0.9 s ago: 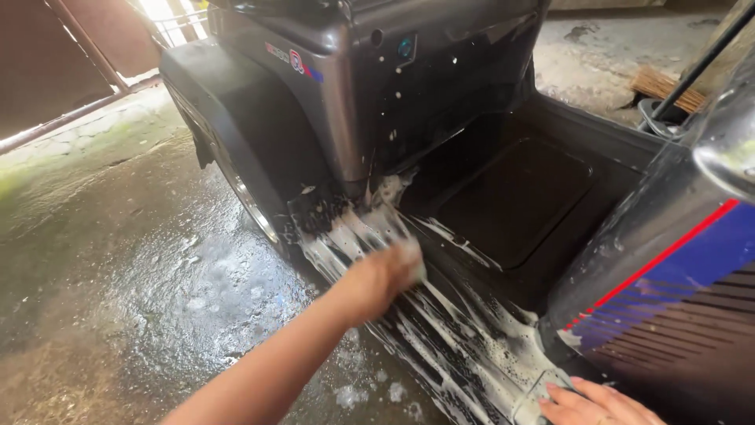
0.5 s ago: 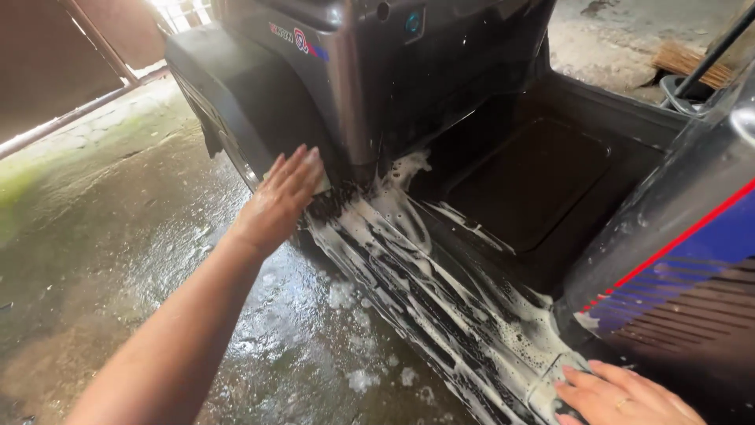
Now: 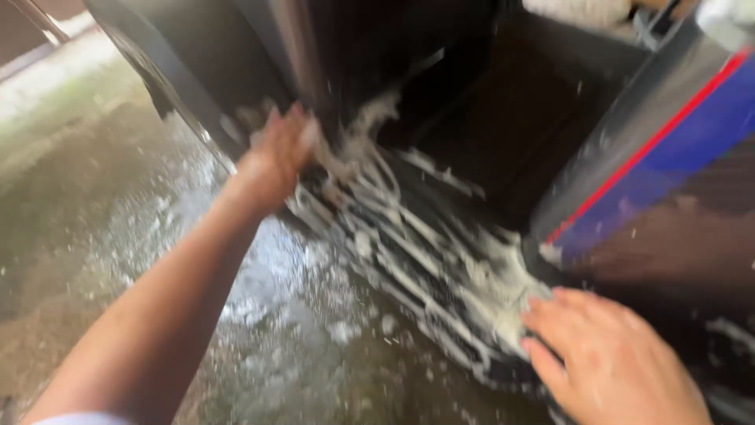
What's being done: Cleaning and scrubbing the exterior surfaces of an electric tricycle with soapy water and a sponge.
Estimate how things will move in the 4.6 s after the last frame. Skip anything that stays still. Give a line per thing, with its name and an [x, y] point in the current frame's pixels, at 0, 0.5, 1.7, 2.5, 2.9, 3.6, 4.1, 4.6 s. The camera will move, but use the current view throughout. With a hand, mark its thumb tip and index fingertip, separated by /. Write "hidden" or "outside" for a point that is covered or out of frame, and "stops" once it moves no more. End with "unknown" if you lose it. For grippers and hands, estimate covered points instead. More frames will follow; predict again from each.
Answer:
green and yellow sponge: [307, 139] [480, 279] [547, 158] [444, 212] [498, 165] [653, 184] [597, 343] [544, 367]
left hand: [294, 165]/[318, 134] [469, 302]/[478, 269] [413, 237]/[398, 215] [407, 244]/[395, 211] [405, 250]/[395, 211] [406, 202]/[403, 188] [399, 197]/[395, 188] [396, 202]/[400, 201]
right hand: [529, 341]/[532, 312] [500, 327]/[500, 313] [607, 247]/[535, 210] [494, 242]/[473, 221] [543, 221]/[489, 192] [738, 213]/[727, 189] [616, 367]/[602, 317] [535, 392]/[514, 358]

